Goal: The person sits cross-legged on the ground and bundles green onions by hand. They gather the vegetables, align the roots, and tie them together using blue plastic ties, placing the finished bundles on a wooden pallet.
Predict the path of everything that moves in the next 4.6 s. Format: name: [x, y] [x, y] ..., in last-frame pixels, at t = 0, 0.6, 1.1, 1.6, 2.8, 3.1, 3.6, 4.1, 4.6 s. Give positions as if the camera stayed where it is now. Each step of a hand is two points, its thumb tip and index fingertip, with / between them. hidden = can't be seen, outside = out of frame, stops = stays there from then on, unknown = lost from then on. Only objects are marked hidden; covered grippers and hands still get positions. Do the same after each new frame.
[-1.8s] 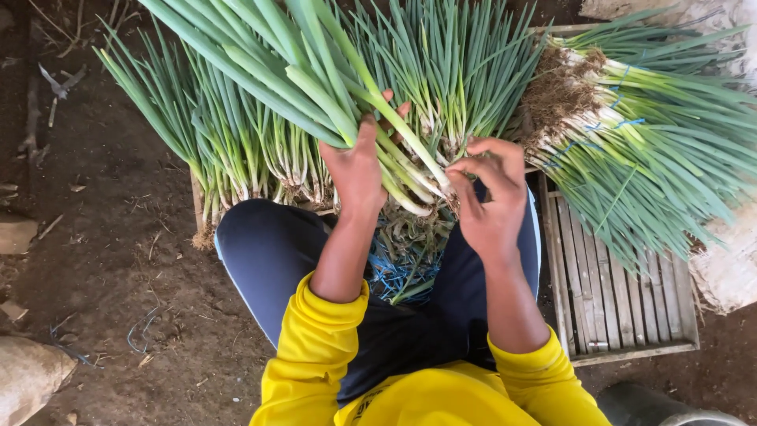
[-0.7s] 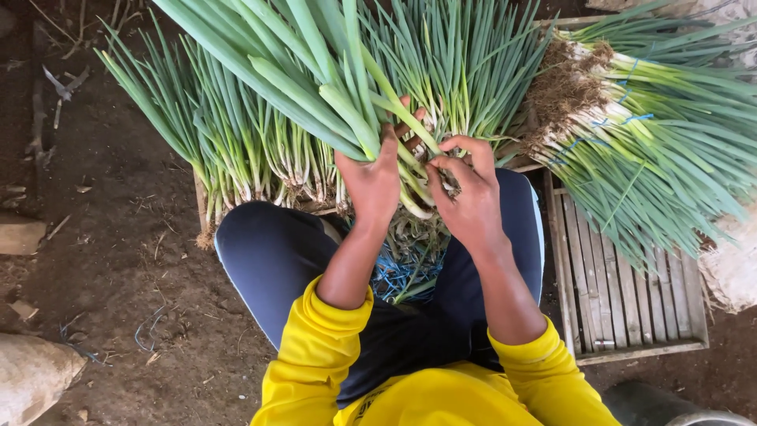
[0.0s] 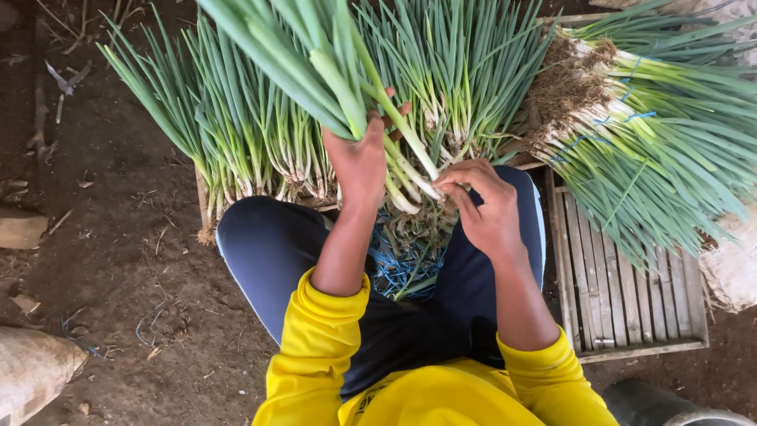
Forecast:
bunch of thick green onions: [335, 89] [335, 86] [370, 97] [388, 100] [379, 94] [369, 92] [384, 89] [394, 91] [361, 90]
left hand: [388, 115]/[350, 71] [379, 113]/[346, 75] [409, 128]/[397, 88] [440, 139]/[413, 90] [434, 116]/[417, 117] [417, 123]/[409, 94] [419, 115]/[410, 111] [415, 134]/[402, 127] [396, 118]/[390, 115]
right hand: [441, 184]/[439, 185] [458, 208]/[453, 211] [432, 195]/[437, 186] [440, 184]/[442, 182] [429, 196]/[431, 186] [430, 195]/[431, 189] [425, 213]/[422, 209] [424, 234]/[429, 240] [430, 248]/[429, 247]

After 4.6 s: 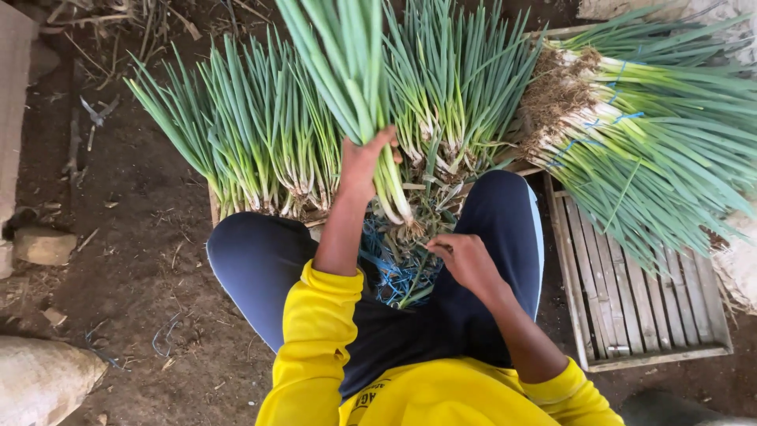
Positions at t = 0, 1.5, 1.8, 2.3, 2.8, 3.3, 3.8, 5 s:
bunch of thick green onions: [358, 101] [460, 161] [462, 171] [473, 179] [474, 180] [470, 173] [471, 168] [425, 147]
left hand: [392, 125]/[387, 123] [427, 218]/[412, 181] [424, 219]/[414, 188] [421, 226]/[416, 195] [420, 226]/[415, 195] [422, 224]/[413, 191] [426, 223]/[419, 190] [423, 204]/[416, 172]
right hand: [431, 249]/[430, 249] [429, 217]/[450, 183] [535, 172]/[526, 173] [532, 146]/[531, 148] [531, 146]/[531, 154] [526, 129]/[521, 136] [527, 123]/[520, 126] [400, 207]/[420, 183]

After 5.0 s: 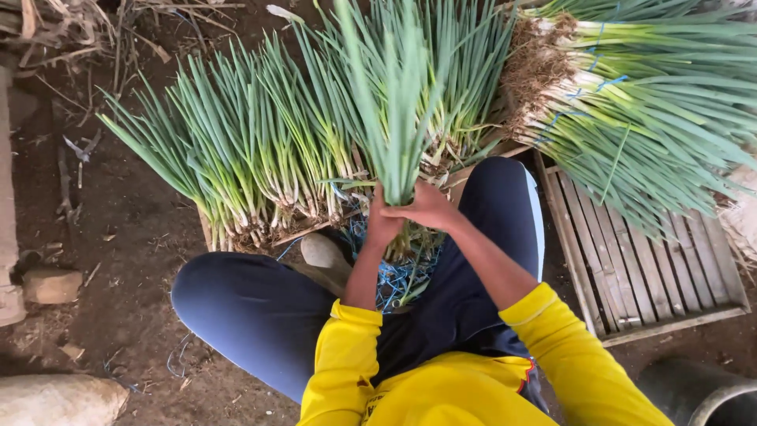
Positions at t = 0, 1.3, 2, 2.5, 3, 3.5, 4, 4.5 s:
bunch of thick green onions: [399, 148] [391, 160] [413, 169] [420, 179] [407, 169] [391, 169] [397, 162] [324, 122]
left hand: [405, 204]/[394, 173] [403, 185]/[396, 184] [411, 205]/[409, 188] [421, 213]/[411, 198] [386, 185]/[385, 156] [374, 191]/[371, 166] [385, 193]/[378, 166] [351, 116]/[350, 150]
right hand: [378, 212]/[399, 184] [394, 240]/[405, 227] [436, 118]/[429, 121] [433, 113]/[435, 117] [517, 153]/[501, 147] [475, 143]/[468, 138] [470, 99]/[480, 109] [480, 150]/[467, 151]

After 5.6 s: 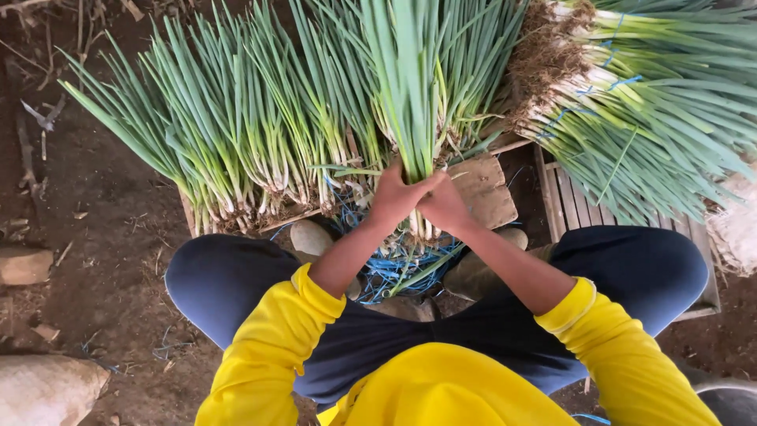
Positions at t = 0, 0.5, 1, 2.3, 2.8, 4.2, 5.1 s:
bunch of thick green onions: [410, 118] [334, 78] [166, 71] [122, 70] [113, 48] [143, 46] [378, 76]
small bunch of thin green onions: hidden hidden [286, 118] [286, 118] [286, 118] [288, 112] [508, 93]
left hand: [449, 175]/[423, 159] [367, 100]/[349, 78] [199, 78]/[180, 50] [145, 53]/[131, 37] [147, 48]/[130, 27] [193, 51]/[176, 40] [402, 143]/[412, 120]
right hand: [404, 195]/[403, 191] [429, 155]/[421, 166] [324, 215]/[318, 204] [366, 91]/[353, 76] [329, 190]/[318, 182] [338, 171]/[345, 159] [475, 173]/[474, 143]

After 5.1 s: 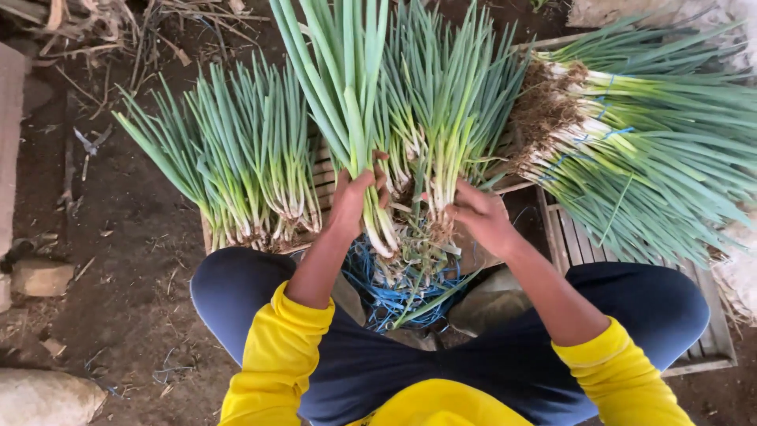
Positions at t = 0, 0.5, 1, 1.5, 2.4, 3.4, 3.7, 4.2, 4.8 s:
bunch of thick green onions: [351, 118] [359, 134] [377, 145] [383, 144] [388, 147] [316, 125] [316, 116] [341, 122] [360, 137]
small bunch of thin green onions: [452, 136] [419, 152] [418, 163] [433, 152] [452, 142] [500, 142] [490, 136] [479, 134] [415, 149]
left hand: [374, 179]/[385, 158] [400, 173]/[384, 178] [411, 183]/[401, 179] [412, 186]/[408, 187] [419, 195]/[400, 180] [370, 148]/[325, 158] [353, 151]/[338, 142] [378, 158]/[364, 146] [409, 182]/[378, 171]
right hand: [446, 208]/[446, 179] [435, 231]/[425, 198] [417, 225]/[425, 200] [420, 203]/[439, 187] [430, 201]/[433, 188] [459, 187]/[462, 167] [454, 185]/[455, 165] [445, 194]/[439, 175] [426, 216]/[432, 197]

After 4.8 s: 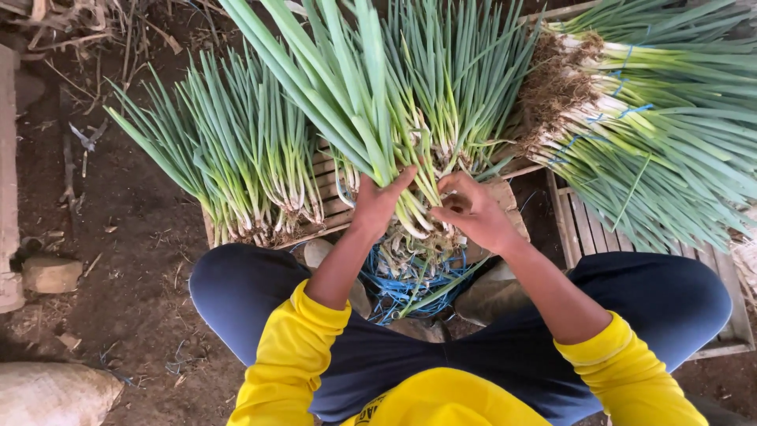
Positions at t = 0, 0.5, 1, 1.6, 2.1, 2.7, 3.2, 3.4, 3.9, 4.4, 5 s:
bunch of thick green onions: [361, 130] [364, 133] [374, 140] [375, 142] [355, 141] [373, 139] [403, 142] [400, 140] [419, 142] [388, 134] [372, 134]
small bunch of thin green onions: [414, 148] [411, 146] [419, 152] [422, 154] [403, 149] [412, 156] [397, 150] [391, 147] [376, 141] hidden hidden
left hand: [413, 176]/[381, 164] [421, 185]/[389, 168] [428, 192]/[399, 166] [426, 190]/[399, 170] [428, 174]/[396, 150] [424, 177]/[407, 162] [427, 182]/[411, 164] [427, 183]/[410, 168] [429, 185]/[414, 171] [415, 175]/[398, 161] [414, 174]/[401, 163]
right hand: [431, 211]/[437, 190] [431, 200]/[437, 192] [438, 199]/[438, 193] [445, 193]/[443, 195] [439, 197]/[444, 190] [435, 202]/[436, 196] [436, 201]/[440, 195] [437, 202]/[439, 200] [435, 205]/[437, 201] [437, 203]/[443, 194] [443, 192]/[435, 187]

